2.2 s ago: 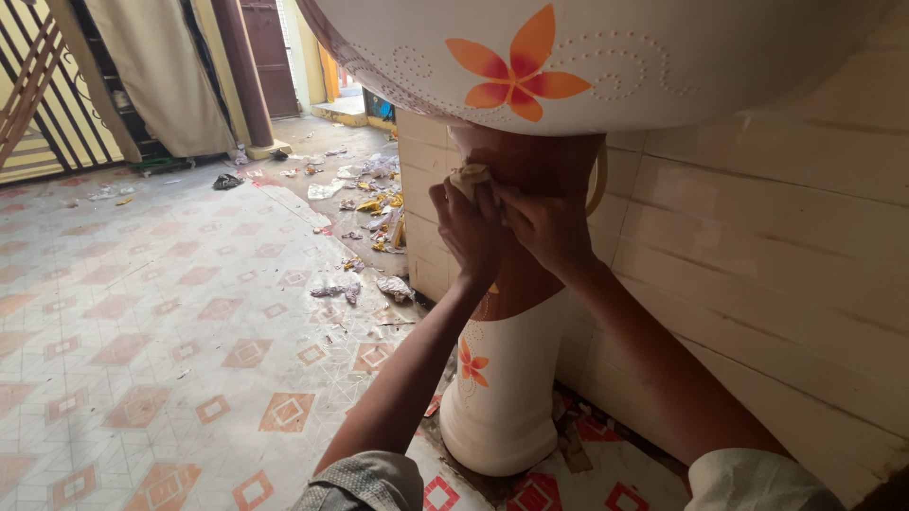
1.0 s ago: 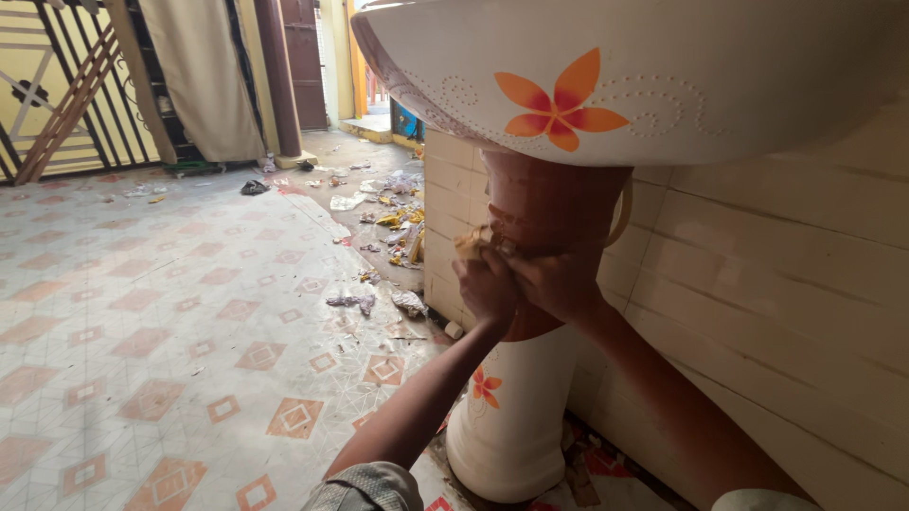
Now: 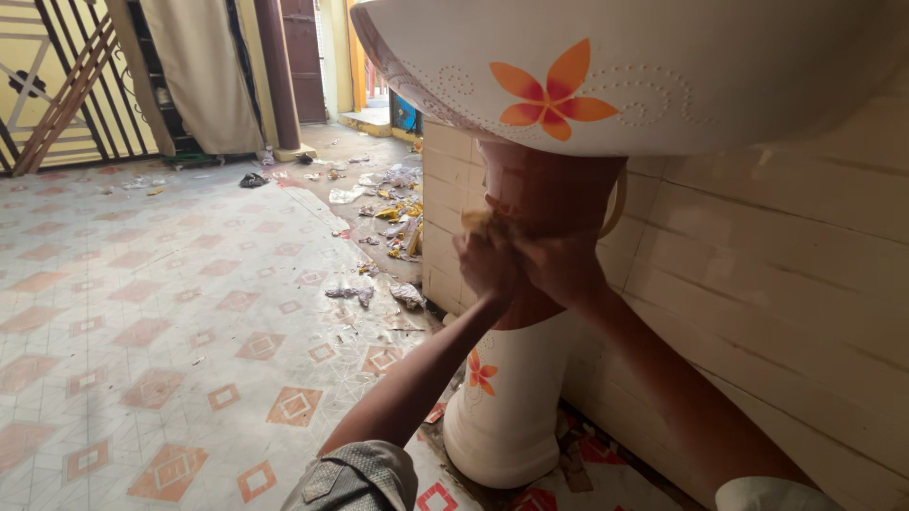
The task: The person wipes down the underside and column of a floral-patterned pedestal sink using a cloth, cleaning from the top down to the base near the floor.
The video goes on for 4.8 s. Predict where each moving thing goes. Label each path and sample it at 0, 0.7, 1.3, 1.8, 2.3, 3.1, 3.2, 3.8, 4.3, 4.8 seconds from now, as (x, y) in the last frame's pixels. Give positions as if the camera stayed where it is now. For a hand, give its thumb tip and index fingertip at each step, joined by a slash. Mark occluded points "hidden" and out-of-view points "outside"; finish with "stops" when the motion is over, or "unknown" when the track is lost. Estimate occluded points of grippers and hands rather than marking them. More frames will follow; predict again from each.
beige cleaning cloth: (484, 224) (481, 238) (481, 255) (488, 235) (488, 210) (491, 222) (486, 235) (493, 216) (475, 327) (513, 185)
left hand: (492, 221)/(487, 232) (489, 235)/(483, 250) (485, 250)/(481, 270) (497, 234)/(490, 248) (495, 216)/(491, 231) (498, 219)/(492, 236) (497, 237)/(490, 248) (499, 218)/(495, 236) (481, 325)/(480, 343) (526, 193)/(479, 164)
right hand: (517, 252)/(507, 228) (518, 269)/(513, 261) (515, 286)/(509, 281) (518, 268)/(509, 247) (528, 250)/(518, 225) (535, 252)/(524, 235) (528, 270)/(516, 245) (541, 257)/(531, 242) (513, 342)/(498, 333) (561, 216)/(561, 208)

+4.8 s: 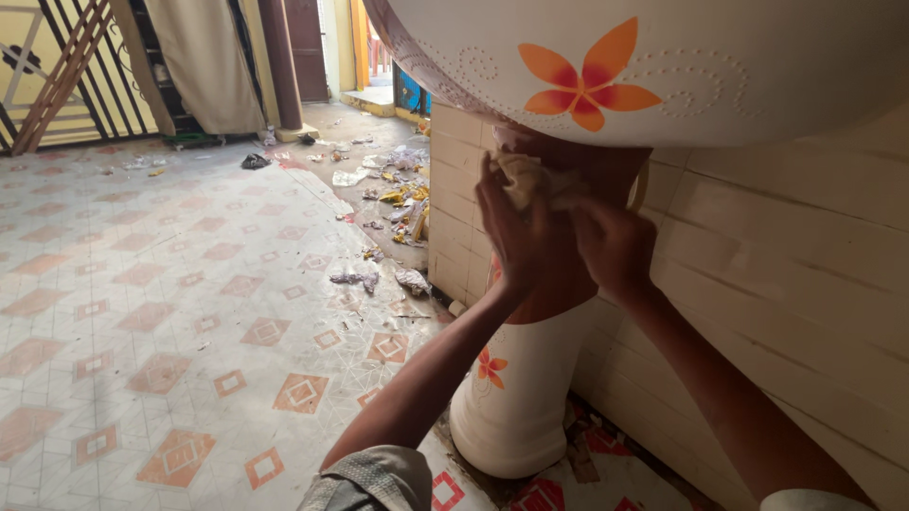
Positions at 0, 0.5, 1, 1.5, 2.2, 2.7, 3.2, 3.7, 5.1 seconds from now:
beige cleaning cloth: (525, 177) (506, 166) (492, 167) (500, 150) (489, 214) (493, 195) (485, 238) (479, 260) (474, 335)
left hand: (540, 186)/(490, 155) (512, 170)/(481, 150) (507, 162)/(499, 169) (603, 170)/(535, 133) (486, 196)/(501, 215) (491, 189)/(505, 199) (487, 225)/(505, 246) (483, 251)/(496, 265) (479, 330)/(489, 336)
right hand: (576, 210)/(577, 202) (545, 192)/(547, 181) (536, 197)/(535, 185) (593, 186)/(597, 174) (575, 187)/(638, 154) (570, 194)/(636, 175) (567, 196)/(630, 177) (501, 245)/(500, 222) (506, 245)/(502, 226)

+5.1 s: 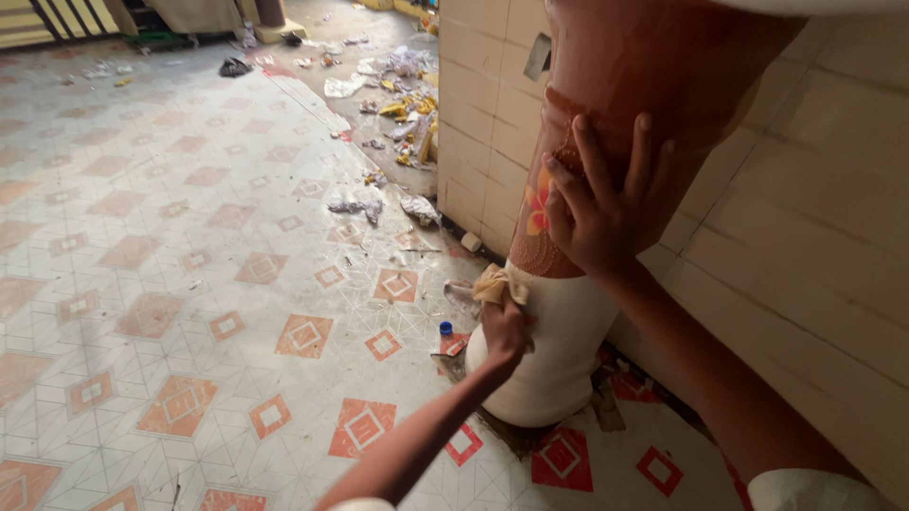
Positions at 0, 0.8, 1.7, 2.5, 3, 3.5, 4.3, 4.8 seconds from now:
beige cleaning cloth: (500, 287) (485, 318) (526, 425) (583, 243) (755, 111) outside outside (660, 66)
left hand: (506, 283)/(517, 288) (492, 319)/(497, 307) (524, 418)/(532, 415) (587, 268)/(579, 190) (611, 188)/(560, 143) (626, 11)/outside unknown
right hand: (555, 183)/(550, 156) (559, 187)/(552, 164) (551, 178)/(542, 155) (574, 241)/(546, 243) (718, 123)/(744, 91) outside outside outside

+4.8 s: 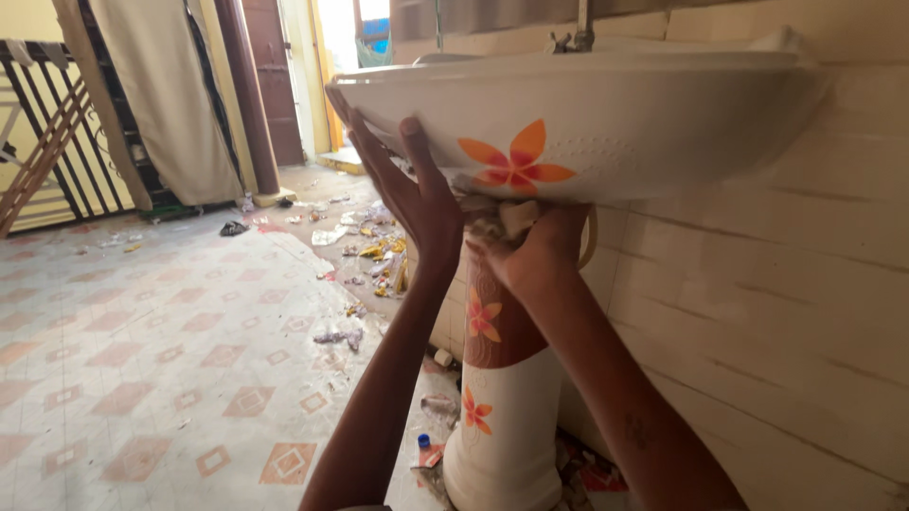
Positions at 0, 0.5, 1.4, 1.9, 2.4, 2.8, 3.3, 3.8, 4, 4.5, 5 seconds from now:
beige cleaning cloth: (500, 219) (535, 211) (458, 209) (431, 199) (461, 201) (536, 220) (574, 210) (597, 201) (638, 190) (830, 73) (703, 47)
left hand: (409, 125)/(351, 106) (430, 183)/(470, 182) (420, 197)/(449, 230) (414, 186)/(420, 186) (435, 189)/(439, 197) (505, 208)/(509, 206) (526, 204)/(550, 205) (551, 206)/(559, 218) (504, 205)/(498, 219) (411, 128)/(372, 98) (535, 37)/(516, 86)
right hand: (580, 178)/(522, 167) (586, 178)/(539, 146) (462, 209)/(447, 201) (455, 195)/(441, 191) (480, 206)/(470, 193) (548, 203)/(550, 187) (556, 212)/(584, 207) (586, 206)/(614, 189) (638, 196)/(665, 166) (787, 106)/(845, 57) (735, 29)/(718, 46)

